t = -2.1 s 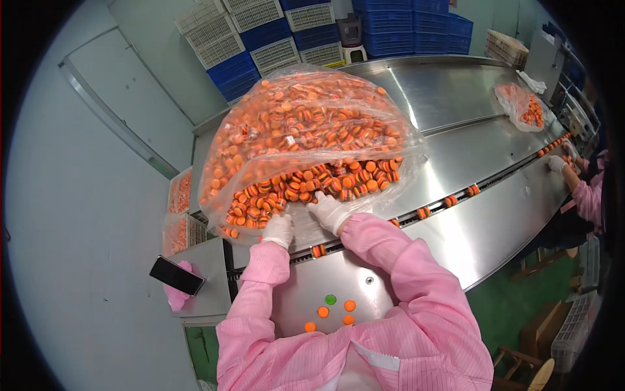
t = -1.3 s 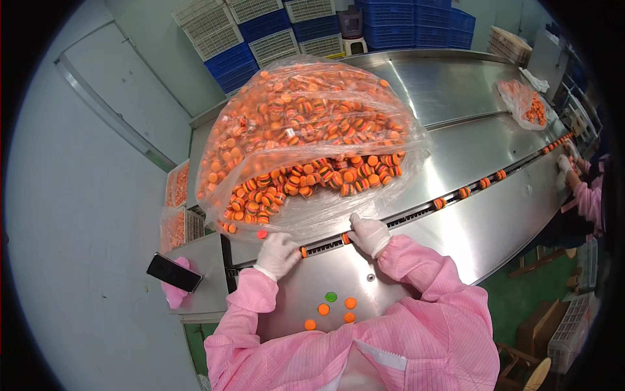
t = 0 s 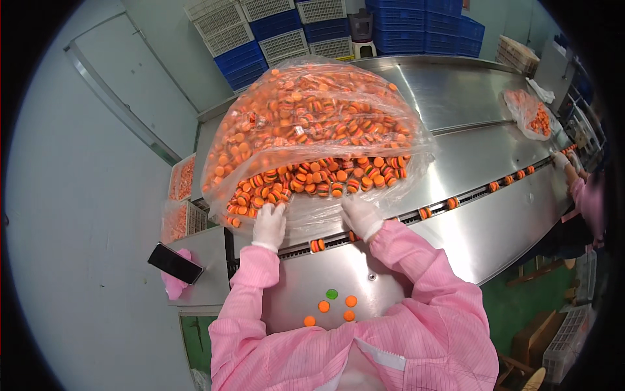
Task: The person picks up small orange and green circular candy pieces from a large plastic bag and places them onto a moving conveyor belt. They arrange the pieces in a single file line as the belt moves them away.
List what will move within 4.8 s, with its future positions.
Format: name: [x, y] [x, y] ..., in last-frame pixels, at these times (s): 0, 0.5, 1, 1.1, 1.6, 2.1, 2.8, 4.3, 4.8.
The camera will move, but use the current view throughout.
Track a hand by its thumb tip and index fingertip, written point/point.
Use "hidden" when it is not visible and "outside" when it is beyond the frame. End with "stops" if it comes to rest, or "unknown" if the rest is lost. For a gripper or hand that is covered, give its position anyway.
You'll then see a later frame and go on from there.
orange striped burger candy: hidden [325, 192] [345, 239] hidden hidden hidden hidden hidden hidden
orange striped burger candy: hidden hidden [291, 205] [293, 205] [291, 209] [293, 208] [274, 213] [329, 244] [330, 246]
left hand: [285, 220]/[283, 207] [277, 214]/[278, 197] [288, 212]/[290, 200] [289, 212]/[292, 201] [283, 212]/[286, 201] [290, 210]/[289, 202] [279, 218]/[275, 209] [335, 251]/[334, 229] [330, 251]/[335, 238]
right hand: [342, 213]/[346, 205] [331, 203]/[328, 199] [335, 220]/[334, 216] [328, 200]/[326, 196] [325, 193]/[321, 188] [347, 237]/[352, 227] [321, 228]/[321, 221] [337, 245]/[331, 237] [335, 250]/[335, 241]

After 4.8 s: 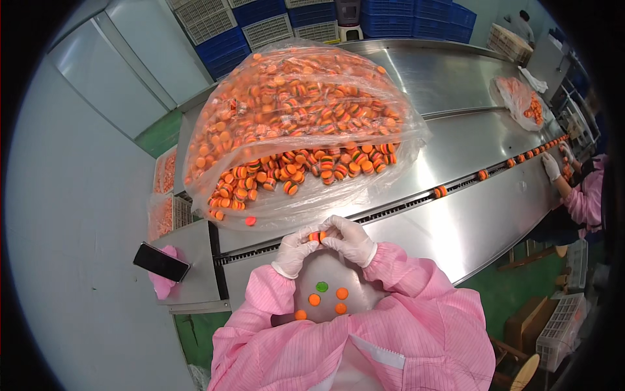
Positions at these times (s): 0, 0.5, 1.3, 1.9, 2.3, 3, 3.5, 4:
orange striped burger candy: [317, 238] [305, 235] [313, 234] hidden hidden hidden hidden hidden
orange striped burger candy: hidden hidden [320, 167] [355, 221] hidden hidden hidden hidden
orange striped burger candy: hidden hidden hidden [290, 190] [304, 230] hidden hidden hidden
orange striped burger candy: hidden hidden hidden hidden [338, 167] [356, 220] hidden hidden
orange striped burger candy: hidden hidden hidden hidden hidden [296, 177] [305, 239] hidden
orange striped burger candy: hidden hidden hidden hidden hidden hidden [363, 170] [358, 189]
left hand: [318, 243]/[323, 228] [303, 241]/[305, 227] [310, 234]/[303, 233] [291, 196]/[284, 189] [309, 234]/[302, 223] [290, 183]/[293, 171] [305, 250]/[307, 224] [299, 183]/[300, 172]
right hand: [323, 242]/[323, 232] [320, 169]/[328, 155] [320, 182]/[319, 174] [354, 208]/[359, 200] [338, 180]/[336, 174] [357, 219]/[364, 209] [368, 176]/[365, 163] [362, 195]/[362, 187]

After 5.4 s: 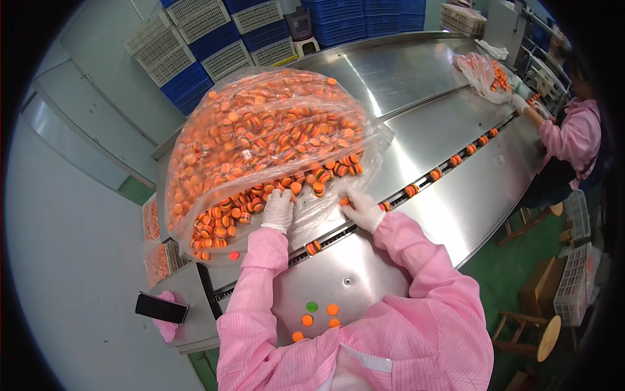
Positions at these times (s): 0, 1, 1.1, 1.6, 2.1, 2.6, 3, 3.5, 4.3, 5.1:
orange striped burger candy: hidden hidden hidden [322, 191] [338, 235] hidden hidden hidden hidden hidden
orange striped burger candy: hidden hidden hidden hidden [353, 170] [377, 211] hidden hidden hidden hidden
orange striped burger candy: hidden hidden hidden hidden hidden hidden [340, 172] [367, 200] hidden hidden
left hand: [290, 203]/[287, 195] [320, 200]/[318, 191] [322, 198]/[319, 188] [322, 195]/[319, 186] [333, 245]/[336, 239] [326, 193]/[331, 185] [326, 238]/[322, 228] [302, 211]/[294, 206] [308, 217]/[307, 215] [300, 192]/[292, 171]
right hand: [346, 205]/[343, 199] [389, 182]/[397, 171] [395, 187]/[405, 175] [386, 212]/[385, 206] [356, 177]/[352, 166] [375, 213]/[378, 202] [342, 181]/[343, 168] [367, 204]/[366, 198] [350, 207]/[354, 201] [322, 179]/[319, 167]

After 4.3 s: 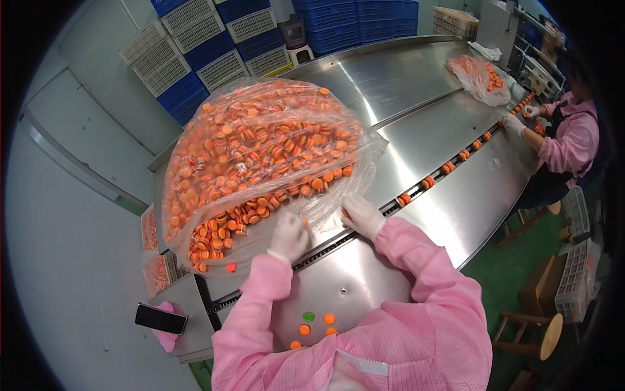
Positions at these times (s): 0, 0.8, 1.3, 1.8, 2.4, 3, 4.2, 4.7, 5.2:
orange striped burger candy: hidden [295, 191] [294, 221] [319, 251] hidden hidden hidden hidden hidden
orange striped burger candy: hidden [309, 190] [358, 230] hidden hidden hidden hidden hidden hidden
orange striped burger candy: hidden hidden hidden [317, 185] [326, 240] [363, 228] hidden hidden hidden
orange striped burger candy: hidden hidden hidden hidden [280, 219] [306, 261] hidden hidden hidden
orange striped burger candy: hidden hidden hidden hidden hidden hidden [287, 230] [291, 248] [295, 268]
left hand: [303, 229]/[301, 226] [295, 203]/[287, 183] [291, 228]/[299, 214] [313, 252]/[307, 249] [278, 225]/[277, 213] [297, 257]/[296, 254] [290, 272]/[292, 266] [283, 234]/[289, 225] [294, 279]/[294, 268]
right hand: [345, 217]/[348, 211] [316, 190]/[313, 178] [357, 223]/[365, 220] [321, 192]/[318, 185] [326, 249]/[322, 241] [367, 223]/[365, 218] [360, 197]/[354, 186] [336, 252]/[327, 241] [328, 190]/[326, 183]

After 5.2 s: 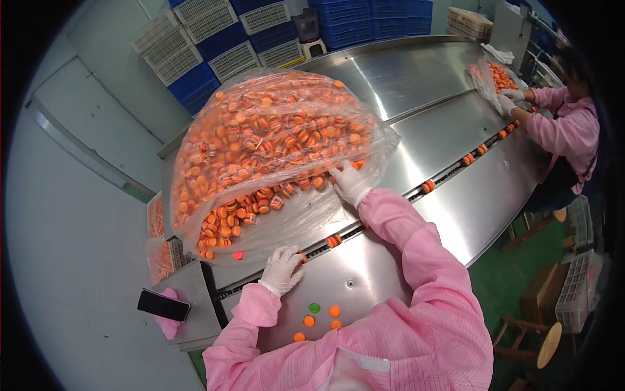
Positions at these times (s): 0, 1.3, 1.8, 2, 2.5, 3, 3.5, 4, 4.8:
orange striped burger candy: hidden hidden [273, 213] [288, 230] hidden hidden hidden hidden hidden
orange striped burger candy: hidden hidden [340, 181] [336, 239] hidden hidden hidden hidden hidden
orange striped burger candy: hidden hidden hidden hidden [334, 177] [316, 249] hidden hidden hidden
left hand: [300, 270]/[301, 258] [289, 189]/[290, 179] [281, 215]/[277, 211] [293, 236]/[288, 228] [286, 226]/[284, 219] [277, 218]/[275, 211] [299, 264]/[301, 259] [292, 213]/[288, 205] [270, 216]/[270, 210]
right hand: [338, 182]/[336, 175] [350, 212]/[354, 204] [343, 188]/[340, 181] [341, 243]/[340, 240] [337, 179]/[338, 172] [323, 244]/[324, 243] [335, 186]/[334, 180] [341, 182]/[340, 177] [338, 233]/[342, 228]

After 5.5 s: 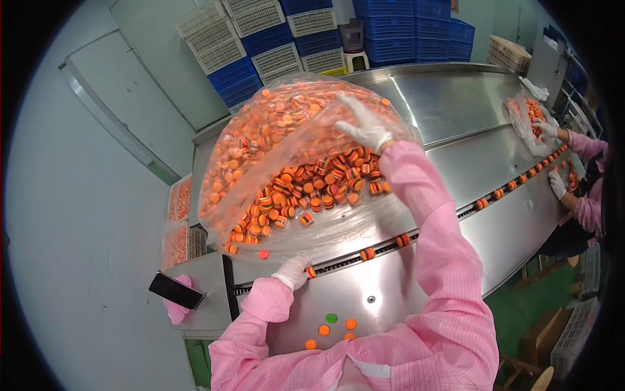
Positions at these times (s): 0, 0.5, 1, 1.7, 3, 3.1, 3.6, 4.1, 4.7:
large clear plastic bag of candies: [305, 166] [305, 164] [303, 164] [291, 162] [290, 172] [294, 171] [310, 168] [295, 175] [292, 177]
left hand: [310, 274]/[308, 265] [272, 204]/[266, 179] [202, 179]/[202, 179] [242, 177]/[243, 152] [149, 210]/[139, 208] [191, 197]/[184, 178] [201, 249]/[192, 232] [261, 265]/[268, 256] [261, 249]/[249, 244]
right hand: [337, 125]/[341, 96] [375, 99]/[363, 77] [388, 109]/[388, 102] [269, 148]/[261, 144] [415, 105]/[415, 89] [370, 129]/[351, 116] [432, 152]/[428, 146] [346, 250]/[340, 240] [312, 233]/[307, 227]

